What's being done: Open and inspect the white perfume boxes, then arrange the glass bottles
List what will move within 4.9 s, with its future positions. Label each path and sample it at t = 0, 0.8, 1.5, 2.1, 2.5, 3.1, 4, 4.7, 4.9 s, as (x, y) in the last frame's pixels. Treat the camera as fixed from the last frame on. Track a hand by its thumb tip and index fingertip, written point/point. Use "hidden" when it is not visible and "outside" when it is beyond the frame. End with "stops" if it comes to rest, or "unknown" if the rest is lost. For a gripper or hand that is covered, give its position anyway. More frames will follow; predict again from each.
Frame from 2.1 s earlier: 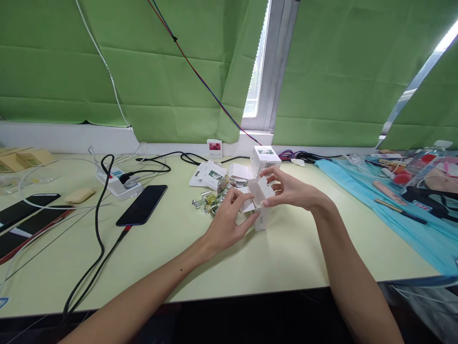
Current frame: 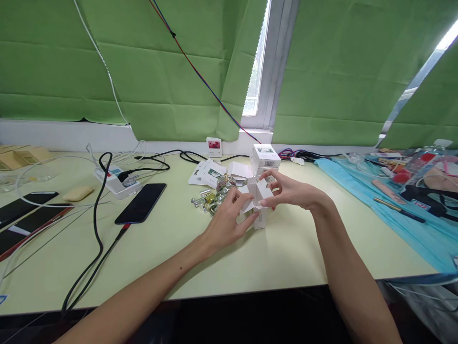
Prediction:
white perfume box with light green flower picture: (259, 204) (260, 205) (258, 204) (258, 203) (258, 204) (258, 202) (257, 193) (255, 193) (272, 199)
left hand: (256, 213)/(257, 201) (256, 214)/(260, 204) (256, 214)/(257, 207) (255, 214)/(257, 206) (255, 214)/(257, 205) (253, 209)/(254, 195) (252, 202)/(241, 185) (259, 213)/(243, 189) (264, 223)/(253, 192)
right hand: (260, 204)/(260, 183) (261, 209)/(261, 184) (263, 210)/(256, 181) (259, 217)/(246, 178) (262, 224)/(246, 187) (257, 207)/(258, 188) (265, 171)/(267, 173) (258, 181)/(264, 178) (264, 168)/(272, 172)

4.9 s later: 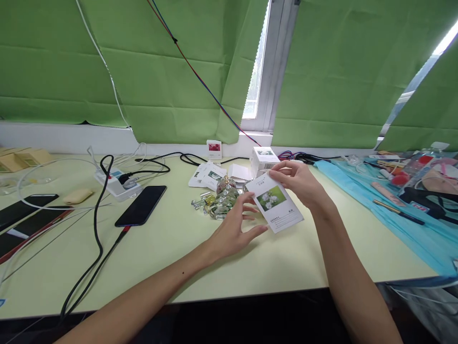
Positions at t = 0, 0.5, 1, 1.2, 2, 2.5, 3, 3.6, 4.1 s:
white perfume box with light green flower picture: (273, 202) (288, 199) (287, 204) (286, 205) (284, 203) (279, 207) (279, 207) (280, 208) (279, 213)
left hand: (265, 226)/(254, 194) (263, 225)/(259, 205) (264, 225)/(261, 206) (264, 226)/(261, 206) (264, 226)/(262, 208) (265, 229)/(263, 209) (267, 230)/(265, 215) (263, 233)/(264, 237) (258, 227)/(263, 232)
right hand: (265, 172)/(273, 175) (285, 173)/(288, 178) (281, 182)/(285, 184) (282, 189)/(284, 184) (287, 186)/(285, 183) (279, 194)/(283, 191) (279, 201)/(281, 194) (272, 199)/(277, 189) (269, 199)/(276, 189)

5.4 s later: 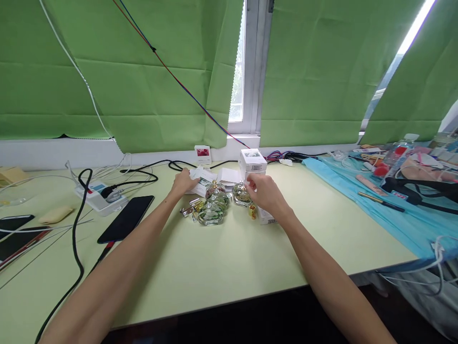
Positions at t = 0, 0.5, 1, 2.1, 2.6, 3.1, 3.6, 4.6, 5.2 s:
white perfume box with dark green flower picture: (201, 181) (199, 178) (205, 155) (232, 185) (231, 184) (224, 187) (230, 189) (230, 198) (230, 203)
left hand: (199, 180)/(191, 175) (195, 176)/(191, 169) (200, 162)/(194, 152) (241, 216)/(232, 191) (239, 211)/(230, 191) (230, 199)/(222, 192) (229, 197)/(222, 189) (226, 195)/(209, 173) (240, 204)/(207, 175)
right hand: (248, 185)/(247, 188) (246, 186)/(245, 188) (240, 181)/(240, 179) (225, 191)/(240, 155) (221, 196)/(235, 158) (227, 184)/(238, 160) (237, 172)/(243, 169) (237, 175)/(247, 185) (232, 179)/(238, 186)

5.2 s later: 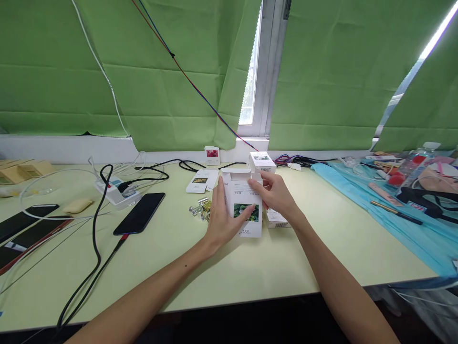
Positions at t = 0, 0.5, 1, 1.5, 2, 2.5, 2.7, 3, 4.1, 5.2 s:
left hand: (252, 204)/(220, 174) (258, 213)/(219, 173) (258, 215)/(220, 173) (256, 214)/(220, 174) (255, 213)/(219, 174) (254, 210)/(217, 173) (254, 211)/(218, 174) (254, 210)/(220, 174) (253, 209)/(225, 182) (244, 201)/(219, 176)
right hand: (246, 180)/(251, 187) (242, 185)/(243, 189) (238, 190)/(237, 188) (240, 190)/(240, 188) (240, 191)/(244, 189) (240, 195)/(243, 186) (241, 194)/(242, 186) (240, 197)/(242, 185) (240, 195)/(247, 184) (244, 188)/(245, 173)

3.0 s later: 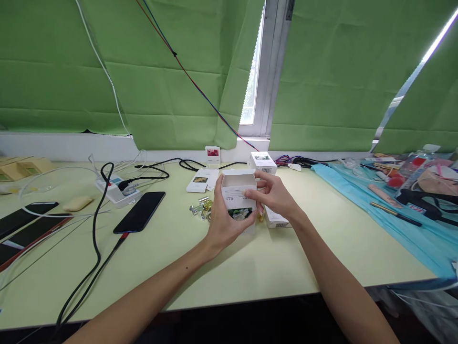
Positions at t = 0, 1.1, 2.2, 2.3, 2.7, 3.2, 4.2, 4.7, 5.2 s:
white perfume box with dark green flower picture: (240, 201) (240, 200) (240, 201) (241, 201) (241, 202) (241, 204) (243, 206) (243, 207) (246, 208)
left hand: (256, 210)/(222, 173) (254, 209)/(227, 182) (246, 200)/(221, 175) (243, 199)/(220, 175) (236, 195)/(219, 175) (234, 195)/(221, 177) (236, 195)/(226, 182) (236, 195)/(229, 185) (238, 196)/(231, 190)
right hand: (242, 196)/(244, 184) (242, 194)/(249, 184) (246, 187)/(247, 173) (247, 185)/(247, 171) (247, 187)/(253, 169) (248, 187)/(254, 173) (247, 188)/(250, 179) stops

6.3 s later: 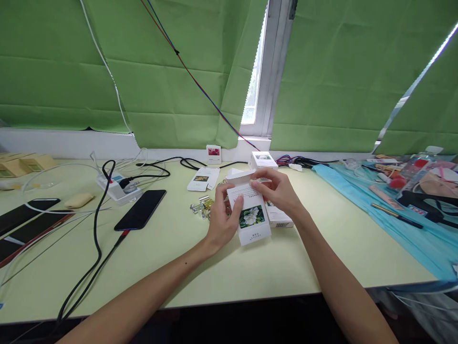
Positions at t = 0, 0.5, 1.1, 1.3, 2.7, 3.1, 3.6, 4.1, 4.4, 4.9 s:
left hand: (243, 196)/(235, 191) (243, 197)/(236, 191) (243, 196)/(236, 191) (243, 195)/(236, 191) (246, 197)/(239, 193) (245, 198)/(237, 190) (244, 196)/(231, 188) (244, 197)/(227, 183) (245, 197)/(230, 179) (245, 197)/(232, 183)

